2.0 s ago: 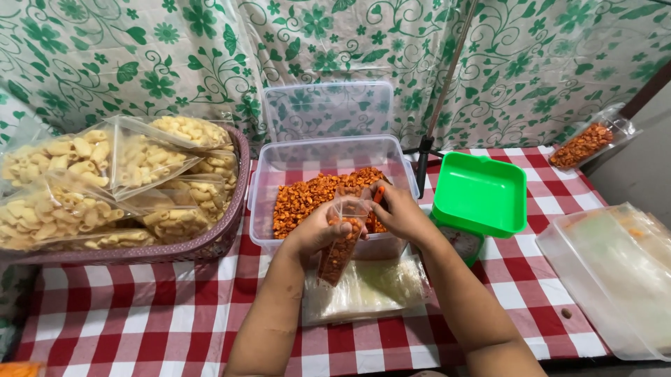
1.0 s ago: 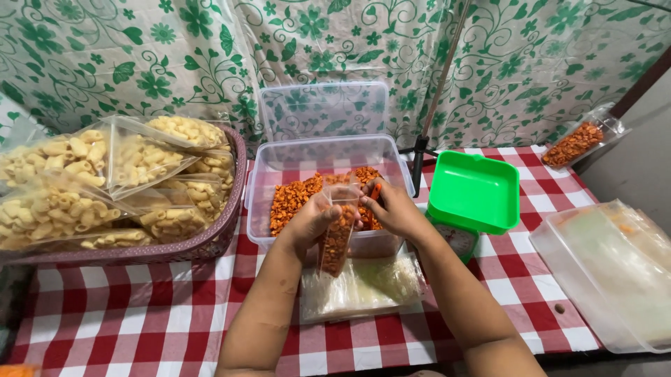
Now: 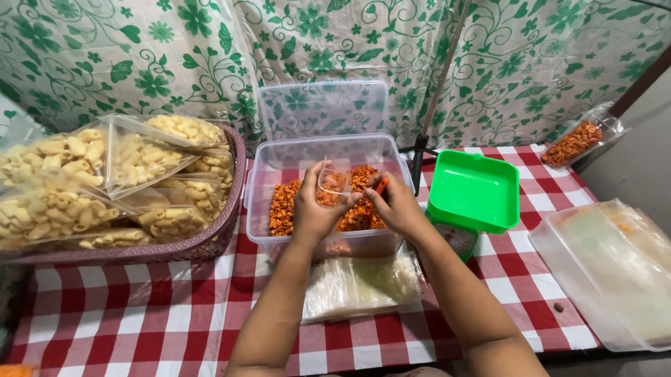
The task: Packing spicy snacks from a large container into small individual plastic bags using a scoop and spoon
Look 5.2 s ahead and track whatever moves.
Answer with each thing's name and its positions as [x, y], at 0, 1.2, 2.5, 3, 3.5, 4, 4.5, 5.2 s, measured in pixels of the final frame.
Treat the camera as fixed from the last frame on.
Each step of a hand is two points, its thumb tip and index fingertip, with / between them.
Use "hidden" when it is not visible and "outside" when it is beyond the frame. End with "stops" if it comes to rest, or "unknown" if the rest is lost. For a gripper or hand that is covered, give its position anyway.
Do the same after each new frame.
small clear bag of spicy snacks: [333, 191] [340, 194] [341, 188] [310, 180] [302, 185] [323, 257] [376, 302] [385, 311]
orange plastic spoon: [381, 187] [399, 156] [356, 162] [364, 215] [361, 217] [375, 222] stops
left hand: [364, 200]/[330, 164] [360, 200]/[327, 171] [357, 195]/[323, 171] [346, 182]/[306, 165] [331, 181]/[292, 158] [354, 287]/[330, 214] [381, 324]/[363, 285] [395, 333]/[383, 288]
right hand: [367, 192]/[368, 185] [413, 128]/[417, 126] [365, 195]/[355, 201] [366, 217]/[358, 211] [366, 228]/[366, 228] [382, 240]/[376, 213] [386, 322]/[376, 278] [394, 334]/[390, 286]

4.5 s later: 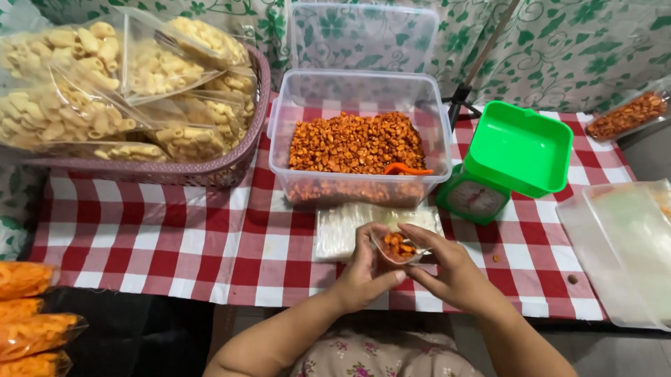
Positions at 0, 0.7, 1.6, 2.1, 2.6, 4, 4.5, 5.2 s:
small clear bag of spicy snacks: [396, 249] [403, 259] [401, 257] [403, 253] [451, 173] [412, 257] [400, 258] [403, 263]
left hand: [399, 270]/[385, 231] [410, 281]/[404, 237] [408, 270]/[401, 241] [407, 271]/[398, 246] [354, 235]/[344, 198] [414, 268]/[409, 233] [409, 272]/[407, 236] [410, 264]/[409, 252]
right hand: [404, 270]/[400, 225] [408, 282]/[409, 236] [404, 269]/[408, 245] [404, 270]/[405, 240] [423, 185]/[442, 133] [404, 272]/[413, 239] [411, 274]/[415, 240] [412, 265]/[412, 252]

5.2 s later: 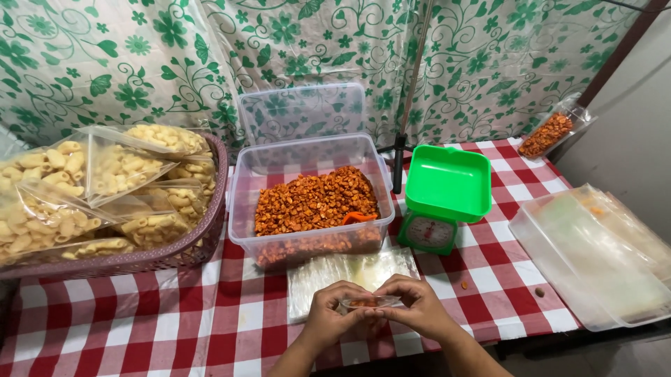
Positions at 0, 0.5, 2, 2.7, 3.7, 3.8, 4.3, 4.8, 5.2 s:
left hand: [372, 310]/[371, 299] [374, 309]/[370, 304] [364, 305]/[359, 300] [358, 304]/[358, 299] [363, 309]/[361, 307] stops

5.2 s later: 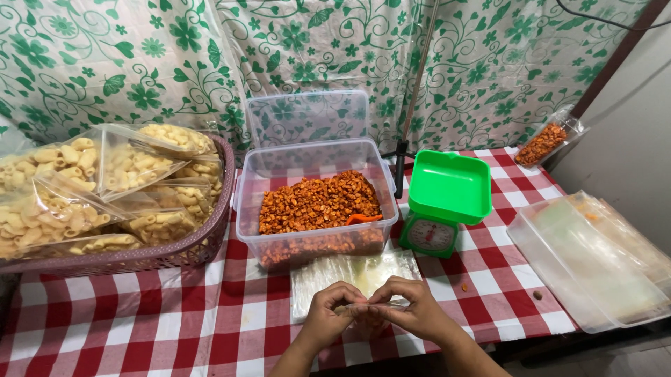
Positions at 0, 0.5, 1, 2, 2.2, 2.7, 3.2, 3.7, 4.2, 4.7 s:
small clear bag of spicy snacks: [369, 317] [369, 317] [369, 316] [464, 219] [495, 165] [468, 179] [457, 182] stops
left hand: [367, 307]/[363, 308] [367, 306]/[362, 309] [366, 306]/[360, 309] [343, 285]/[351, 268] [342, 288]/[349, 273] [352, 292]/[361, 287] [353, 287]/[363, 277] [414, 329]/[420, 315] [409, 324]/[414, 320] [411, 332]/[414, 326]
right hand: [370, 308]/[371, 304] [370, 308]/[371, 304] [369, 309]/[370, 304] [517, 210]/[512, 205] [548, 164]/[555, 161] [506, 169]/[514, 159] [531, 201]/[550, 188] [422, 278]/[420, 271] [424, 282]/[422, 281] [517, 230]/[505, 226]

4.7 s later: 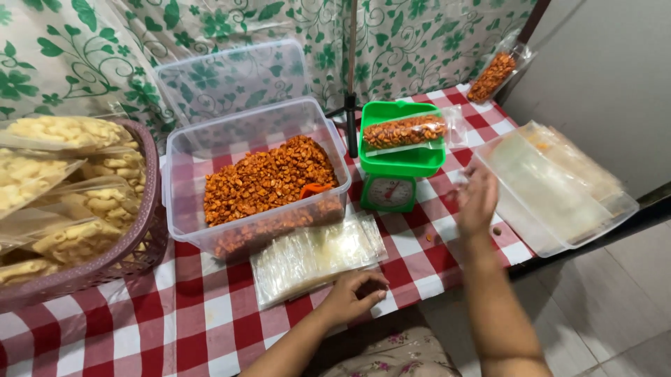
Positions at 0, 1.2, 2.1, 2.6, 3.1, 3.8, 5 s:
small clear bag of spicy snacks: [411, 131] [344, 286] [338, 293] stops
left hand: [384, 292]/[387, 286] [332, 304]/[323, 260] [333, 285]/[333, 281] [327, 285]/[333, 279] [334, 288]/[334, 283] [333, 287]/[333, 285] [337, 287]/[338, 282]
right hand: [475, 172]/[464, 169] [359, 264]/[346, 263] [340, 289]/[335, 281] [344, 285]/[342, 282] [337, 288]/[337, 283] [339, 286]/[337, 279] [342, 290]/[340, 275]

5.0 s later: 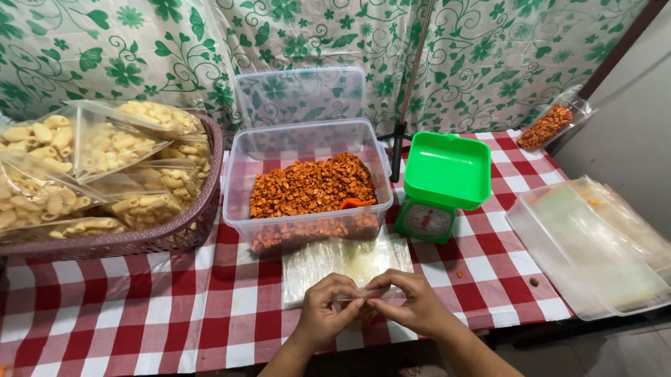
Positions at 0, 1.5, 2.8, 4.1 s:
small clear bag of spicy snacks: [363, 308] [360, 307] [360, 306] [434, 314]
left hand: [362, 300]/[364, 296] [344, 303]/[342, 301] [354, 305]/[353, 287] [362, 295]/[363, 281]
right hand: [367, 304]/[368, 289] [374, 309]/[372, 294] [372, 303]/[374, 299] [444, 308]/[433, 288]

